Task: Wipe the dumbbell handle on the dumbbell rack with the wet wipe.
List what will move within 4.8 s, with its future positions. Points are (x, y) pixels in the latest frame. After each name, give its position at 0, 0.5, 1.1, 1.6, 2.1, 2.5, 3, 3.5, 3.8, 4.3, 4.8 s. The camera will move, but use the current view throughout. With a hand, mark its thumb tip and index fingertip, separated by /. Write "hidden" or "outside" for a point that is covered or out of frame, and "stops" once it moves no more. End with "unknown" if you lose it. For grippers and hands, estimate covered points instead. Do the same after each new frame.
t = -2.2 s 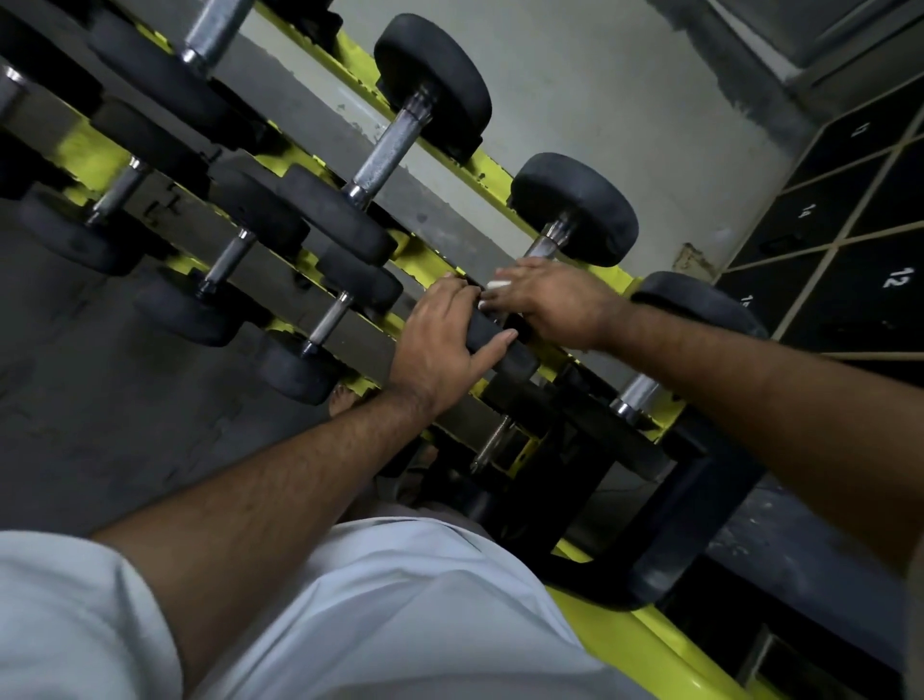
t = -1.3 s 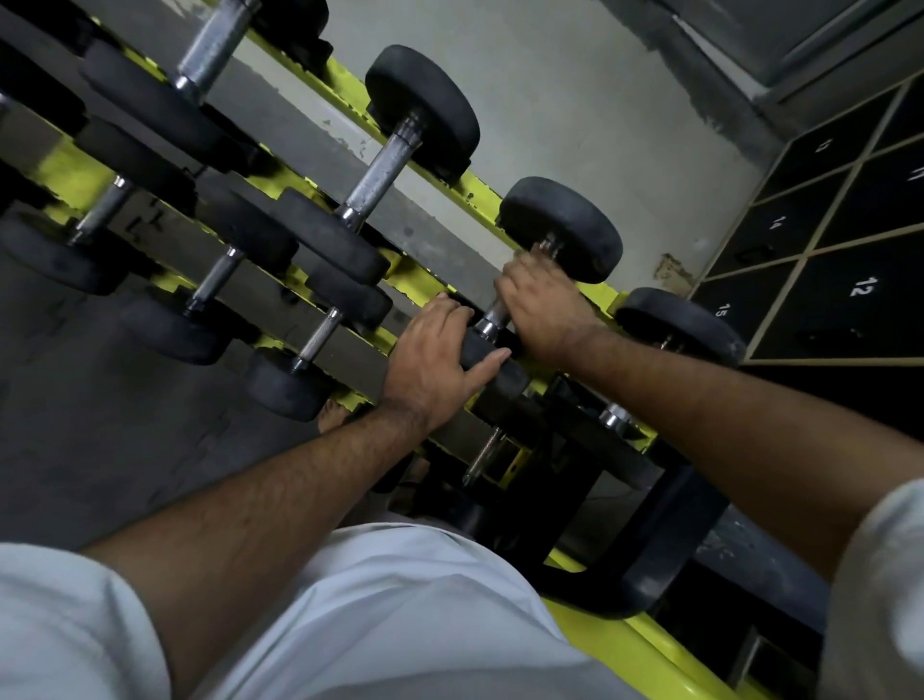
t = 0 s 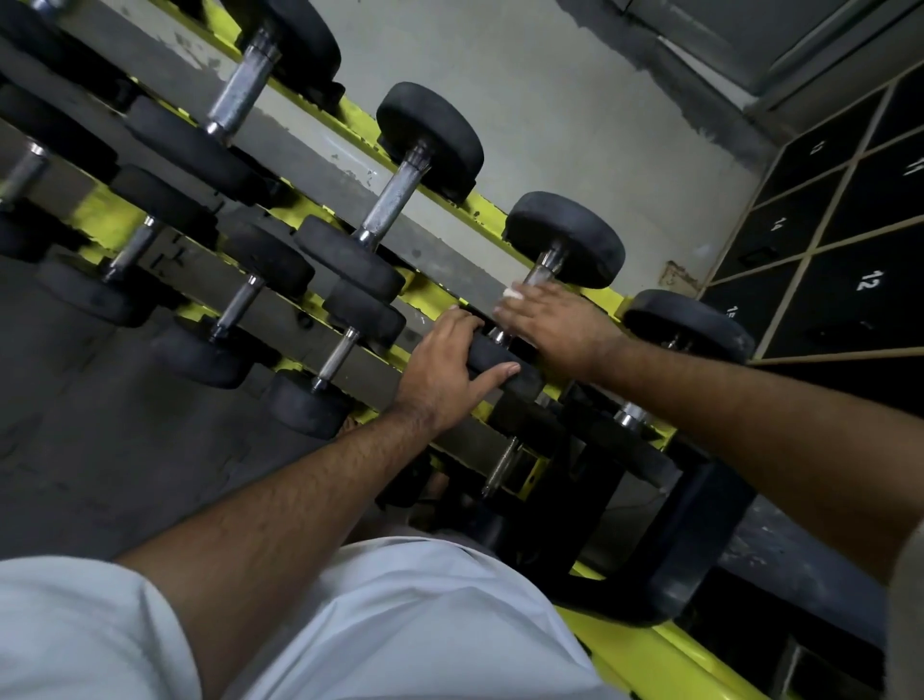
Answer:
white wet wipe: (513, 293) (514, 287) (527, 313) (532, 319) (562, 296) (557, 282) (538, 257) (523, 282) (513, 298) (528, 281) (520, 287)
left hand: (517, 361)/(480, 324) (517, 369)/(482, 324) (481, 375)/(473, 328) (478, 370)/(477, 334) (479, 381)/(506, 341) (548, 376)/(507, 339) (547, 369)/(487, 325) (545, 371)/(485, 331) (545, 370)/(485, 330) (530, 367)/(487, 321) (533, 370)/(484, 321)
right hand: (526, 339)/(497, 297) (518, 317)/(501, 308) (537, 310)/(531, 297) (543, 315)/(533, 293) (574, 309)/(555, 289) (570, 291)/(554, 274) (551, 292)/(531, 275) (535, 319)/(514, 294) (527, 339)/(505, 310) (538, 314)/(516, 295) (538, 314)/(511, 297)

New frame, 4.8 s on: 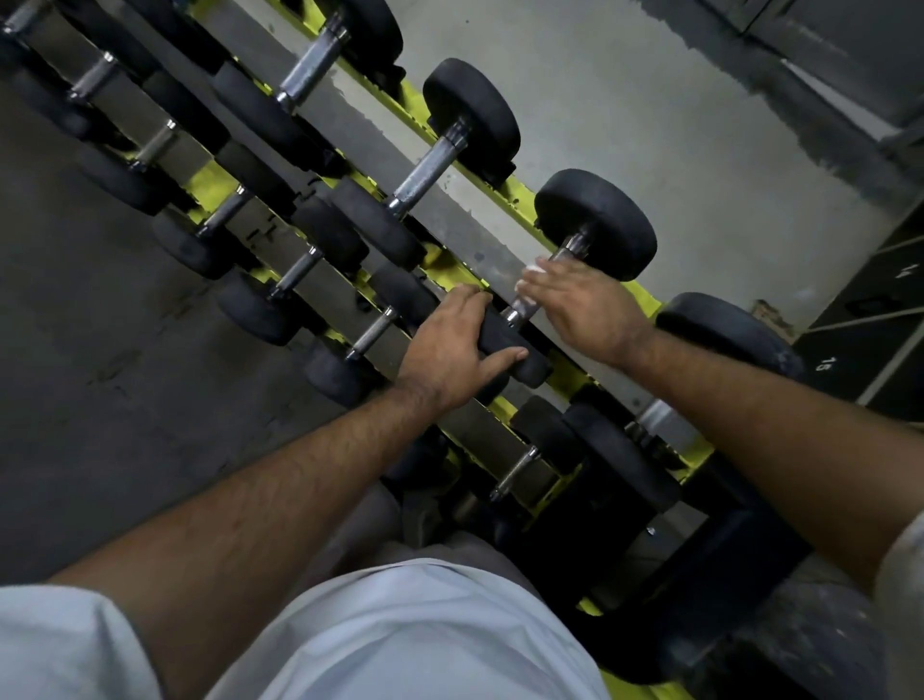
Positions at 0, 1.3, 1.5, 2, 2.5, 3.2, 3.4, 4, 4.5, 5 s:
white wet wipe: (536, 268) (533, 265) (551, 242) (547, 249) (542, 256) (544, 267) (561, 243) (535, 290) (592, 350) (671, 439)
left hand: (525, 347)/(487, 293) (516, 345)/(484, 295) (516, 343)/(484, 294) (518, 343)/(487, 297) (517, 344)/(487, 304) (533, 360)/(506, 306) (527, 357)/(502, 303) (527, 360)/(502, 312) (540, 384)/(534, 350) (634, 488)/(633, 447)
right hand: (550, 299)/(526, 279) (528, 311)/(522, 282) (523, 288)/(539, 259) (508, 299)/(547, 264) (539, 284)/(535, 272) (555, 318)/(534, 275) (565, 300)/(554, 251) (548, 296)/(533, 290) (590, 350)/(595, 330) (687, 433)/(670, 417)

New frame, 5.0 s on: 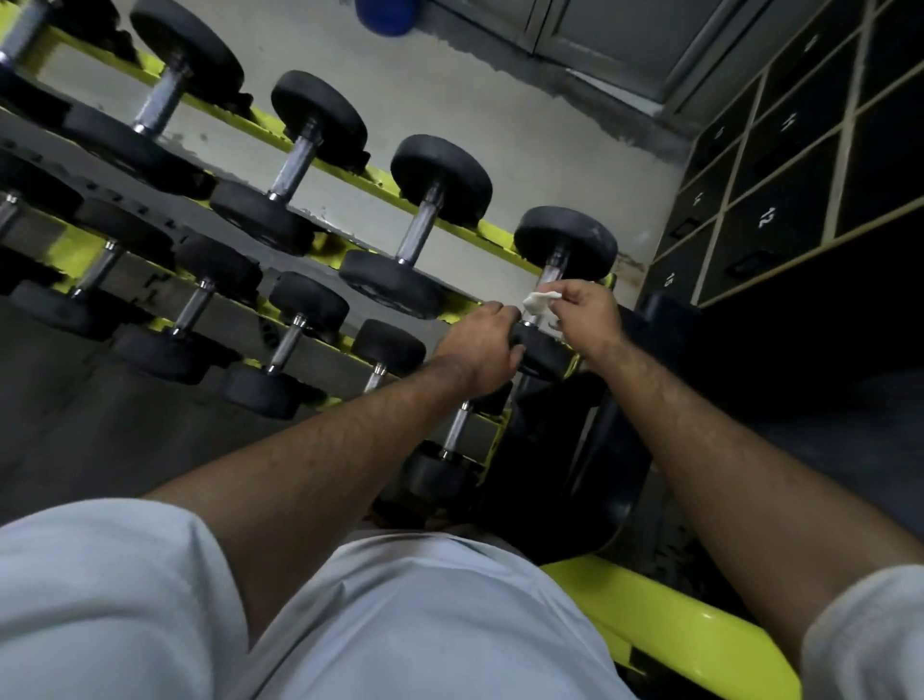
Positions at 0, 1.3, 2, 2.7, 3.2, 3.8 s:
white wet wipe: (541, 309) (545, 269) (537, 282) (545, 276) (531, 303) (535, 297)
left hand: (523, 344)/(514, 318) (565, 349)/(532, 321) stops
right hand: (551, 301)/(534, 291) (561, 302)/(537, 282) (556, 320)/(534, 289) (562, 303)/(541, 278) (553, 333)/(520, 318) (545, 331)/(522, 314)

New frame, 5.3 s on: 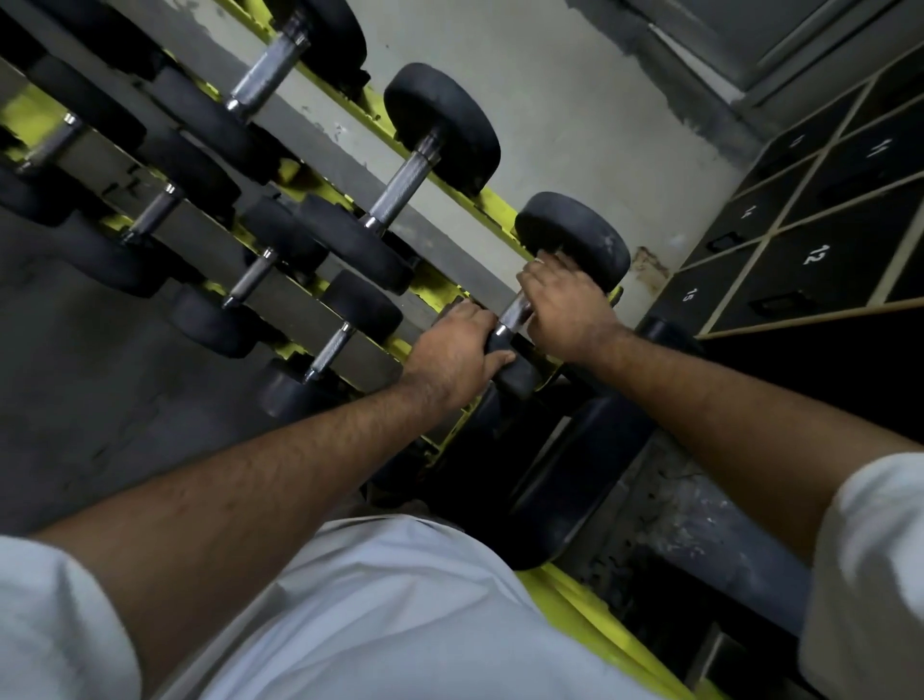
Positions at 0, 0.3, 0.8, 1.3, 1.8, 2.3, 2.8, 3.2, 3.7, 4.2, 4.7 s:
white wet wipe: hidden hidden (529, 272) (538, 262) (527, 278) (516, 295) (535, 308) (536, 313) (549, 319) (565, 321) (555, 262)
scuffed black dumbbell with chrome handle: (525, 299) (525, 299) (525, 299) (525, 299) (525, 299) (525, 299) (530, 293) (532, 294) (535, 280) (534, 289) (531, 290)
left hand: (513, 347)/(494, 320) (513, 347)/(495, 320) (513, 346)/(494, 318) (512, 346)/(494, 319) (512, 348)/(493, 321) (510, 363)/(494, 322) (472, 363)/(476, 299) (478, 364)/(477, 321) (473, 347)/(482, 308) (492, 351)/(500, 328) (534, 387)/(511, 331)
right hand: (532, 321)/(524, 276) (518, 321)/(518, 283) (509, 320)/(513, 288) (544, 306)/(521, 273) (541, 307)/(527, 260) (523, 294)/(514, 281) (538, 309)/(534, 291) (536, 307)/(530, 295) (555, 314)/(556, 303) (573, 318)/(563, 304) (565, 279)/(548, 265)

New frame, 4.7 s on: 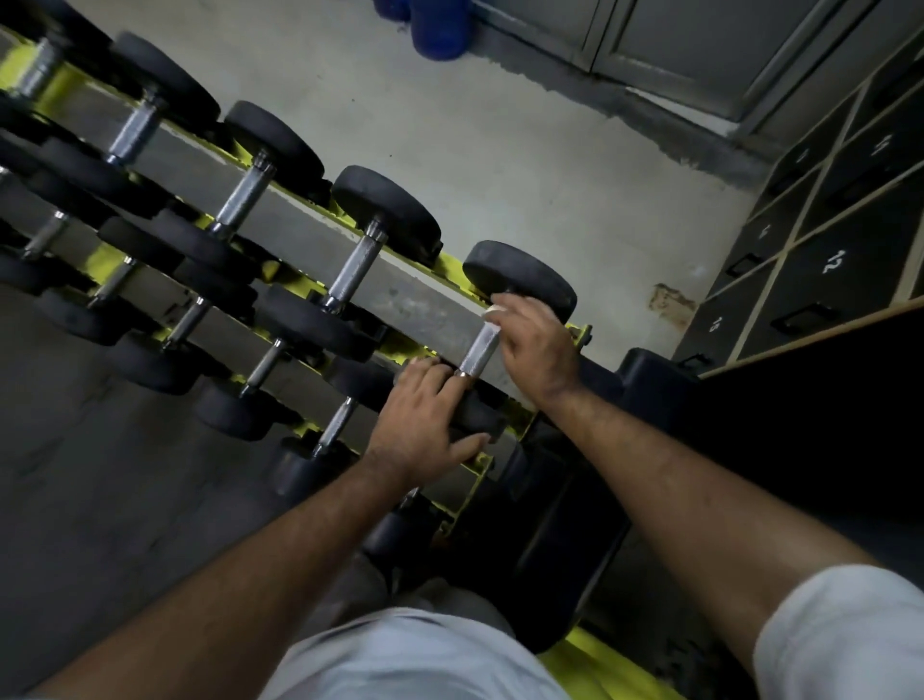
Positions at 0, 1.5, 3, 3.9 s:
white wet wipe: (494, 310) (466, 356) hidden (489, 312)
left hand: (486, 435)/(462, 382) (473, 398)/(437, 357) (478, 402)/(446, 379) (475, 401)/(447, 379)
right hand: (503, 324)/(490, 314) (493, 394)/(457, 371) (502, 360)/(481, 316) (480, 352)/(481, 320)

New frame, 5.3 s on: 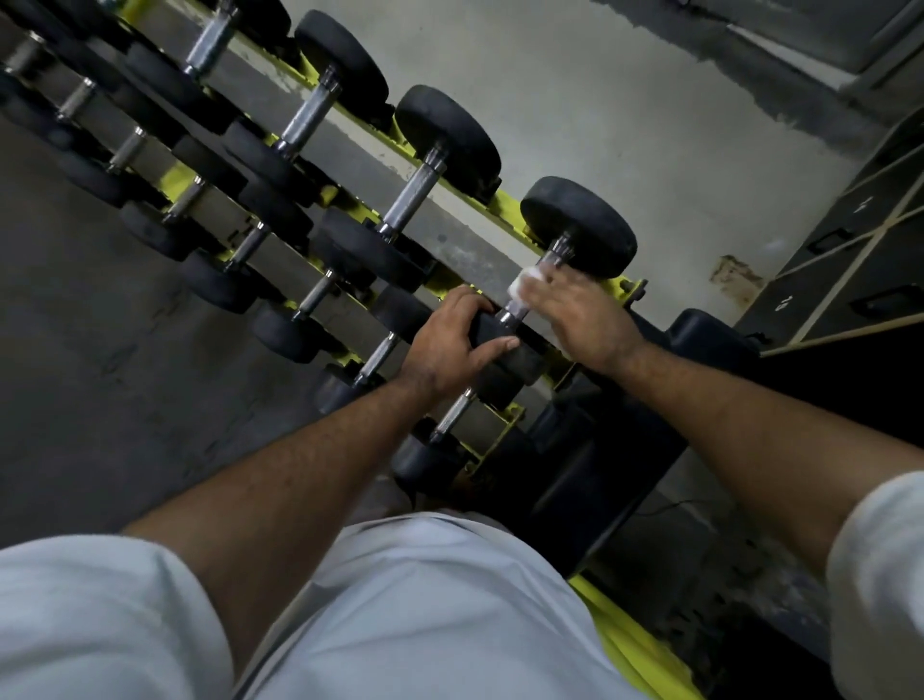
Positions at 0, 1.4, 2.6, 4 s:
white wet wipe: (527, 283) outside outside outside
left hand: (517, 339)/(493, 311) outside outside outside
right hand: (558, 309)/(524, 282) outside outside outside

